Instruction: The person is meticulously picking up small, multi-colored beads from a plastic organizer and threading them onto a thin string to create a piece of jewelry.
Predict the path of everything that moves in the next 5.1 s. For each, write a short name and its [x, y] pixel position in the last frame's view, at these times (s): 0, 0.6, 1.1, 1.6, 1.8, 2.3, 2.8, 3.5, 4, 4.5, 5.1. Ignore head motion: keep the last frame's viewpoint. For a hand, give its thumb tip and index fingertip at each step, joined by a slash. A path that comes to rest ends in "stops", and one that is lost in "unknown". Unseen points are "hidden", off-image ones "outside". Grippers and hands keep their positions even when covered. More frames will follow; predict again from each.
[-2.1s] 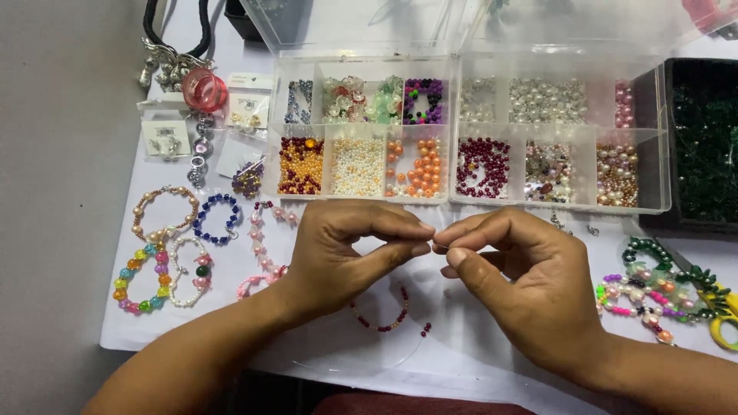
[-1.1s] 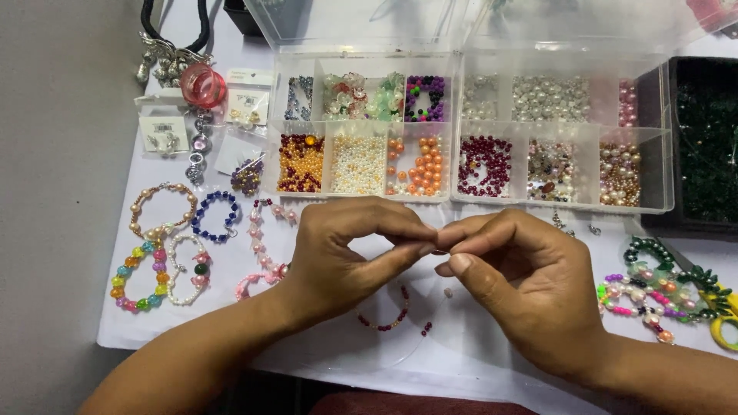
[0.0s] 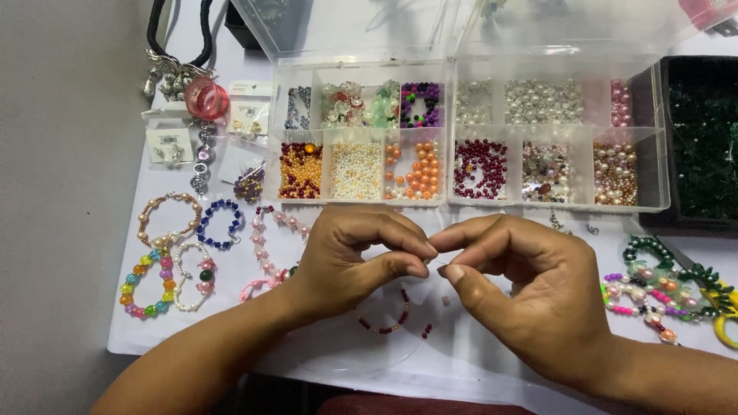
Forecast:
left hand: [430, 269]/[428, 257] [434, 273]/[433, 261] [411, 237]/[424, 252] [406, 239]/[431, 239] [404, 244]/[426, 245] [411, 229]/[424, 239] [392, 204]/[383, 216] [389, 212]/[386, 219] [416, 240]/[404, 229] [427, 257]/[392, 249] [429, 270]/[406, 261]
right hand: [448, 271]/[457, 275] [440, 272]/[443, 276] [437, 258]/[436, 258] [439, 256]/[426, 234] [434, 260]/[437, 261] [436, 251]/[434, 249] [479, 233]/[474, 232] [471, 233]/[468, 234] [462, 249]/[464, 250] [455, 263]/[458, 269] [449, 273]/[460, 285]

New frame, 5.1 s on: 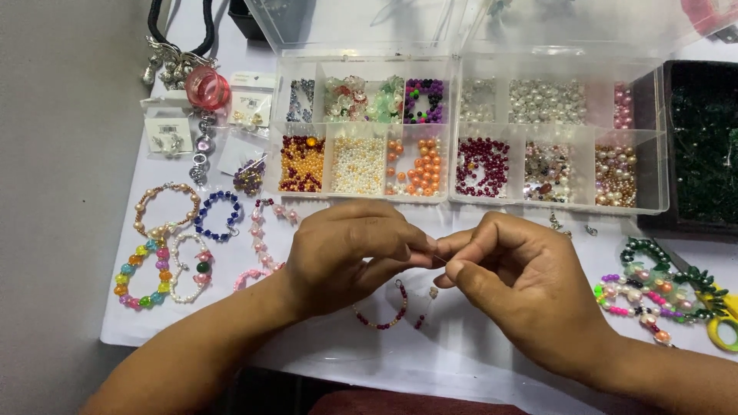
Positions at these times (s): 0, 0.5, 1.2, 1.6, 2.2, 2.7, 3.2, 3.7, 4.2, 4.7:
thin string with maroon and gold beads: [390, 324] [390, 323] [421, 321] [420, 323] [395, 325] [400, 332] [392, 353] [378, 373] [372, 348] [360, 355]
left hand: [430, 263]/[408, 254] [408, 280]/[410, 274] [418, 283]/[410, 288] [424, 284]/[422, 287] [415, 282]/[415, 281] [381, 299]/[370, 295] [402, 289]/[368, 307] [486, 348]/[514, 321] [423, 302]/[433, 301] [411, 297]/[394, 299]
right hand: [448, 267]/[459, 279] [446, 272]/[457, 281] [449, 273]/[462, 284] [442, 267]/[451, 278] [431, 266]/[430, 262] [436, 285]/[439, 280] [453, 298]/[422, 263] [502, 268]/[496, 266] [510, 223]/[513, 237] [426, 325]/[457, 342]

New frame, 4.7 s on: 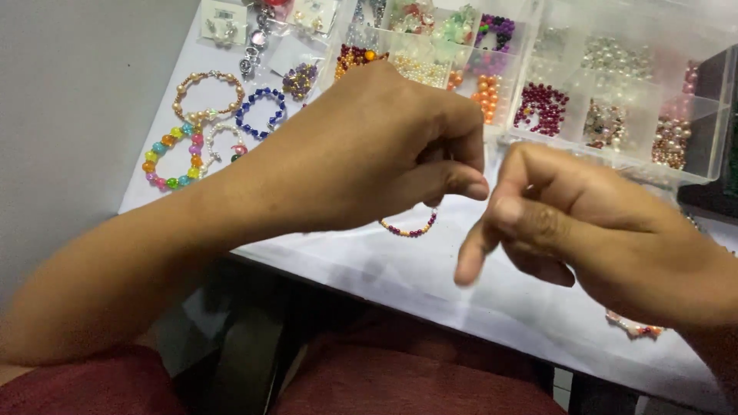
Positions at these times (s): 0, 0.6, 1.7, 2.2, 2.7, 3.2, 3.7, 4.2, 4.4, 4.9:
thin string with maroon and gold beads: [413, 233] [400, 228] [419, 225] [475, 234] [493, 244] [498, 239] [517, 222] [475, 244] [469, 247] [500, 247]
left hand: [477, 184]/[460, 183] [391, 166]/[376, 160] [405, 164]/[416, 182] [516, 172]/[516, 199] [493, 177]/[496, 178] [476, 209]/[496, 175] [506, 159]/[506, 169] [511, 110]/[513, 133] [474, 161]/[478, 175] [589, 225]/[630, 157]
right hand: [495, 203]/[516, 231] [397, 184]/[408, 149] unknown

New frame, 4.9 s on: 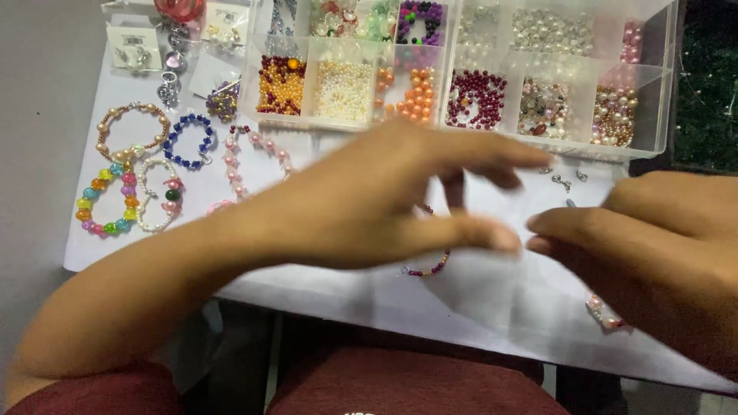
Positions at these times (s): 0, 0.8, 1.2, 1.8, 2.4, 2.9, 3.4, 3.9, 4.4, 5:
thin string with maroon and gold beads: [443, 258] [454, 250] [445, 255] [454, 241] [462, 229] [465, 223] stops
left hand: [506, 245]/[547, 161] [456, 221]/[451, 232] [475, 234]/[457, 238] [493, 236]/[490, 205] [427, 95]/[428, 132] [438, 108]/[422, 138] [453, 76]/[424, 112] [456, 80]/[444, 102] [460, 86]/[446, 109] [441, 87]/[439, 114]
right hand: [541, 249]/[541, 224] [558, 222]/[552, 196] [492, 242]/[492, 222] [552, 197]/[570, 205] [568, 154]/[566, 145] [546, 155]/[552, 154] [540, 178]/[544, 174] [525, 189]/[531, 185] [527, 187]/[530, 184] [530, 164]/[534, 167]

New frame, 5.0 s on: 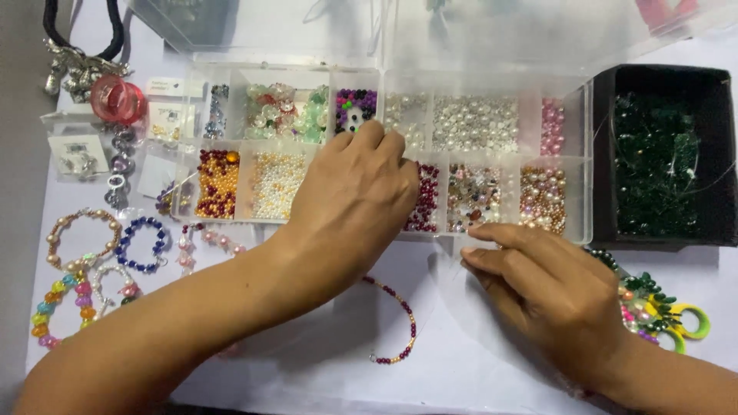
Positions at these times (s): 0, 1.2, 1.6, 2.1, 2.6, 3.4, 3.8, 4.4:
left hand: [383, 173]/[384, 198] [414, 232]/[410, 205] [399, 216]/[391, 185] [400, 218]/[398, 187] [394, 208]/[384, 190] [393, 204]/[403, 203] [402, 216]/[402, 208] [427, 213]/[427, 197]
right hand: [469, 260]/[474, 261] [482, 268]/[479, 261] [485, 258]/[483, 248] [486, 246]/[491, 240] [521, 226]/[527, 220] [533, 215]/[539, 196] [531, 212]/[541, 204] [524, 215]/[532, 212]

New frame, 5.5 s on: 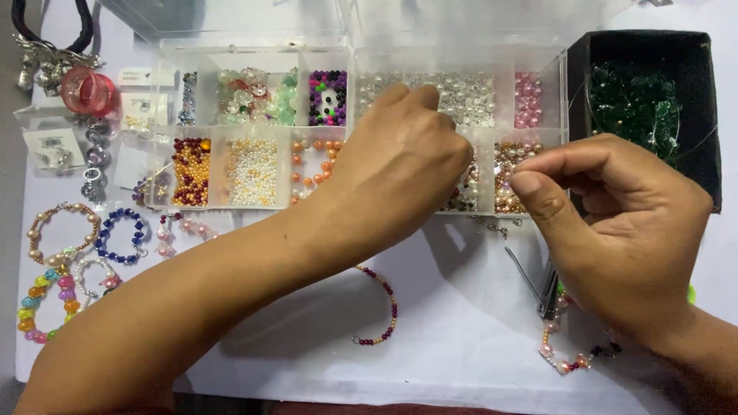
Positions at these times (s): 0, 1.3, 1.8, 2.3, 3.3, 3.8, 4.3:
left hand: [429, 168]/[421, 173] [385, 210]/[376, 191] [399, 230]/[388, 212] [399, 236]/[406, 221] [398, 244]/[415, 225] [394, 264]/[423, 242] [404, 296]/[405, 308]
right hand: [516, 172]/[525, 175] [505, 201]/[509, 204] [449, 244]/[459, 252] [424, 257]/[441, 262] [428, 252]/[440, 259] [425, 254]/[436, 248] [419, 276]/[421, 253]

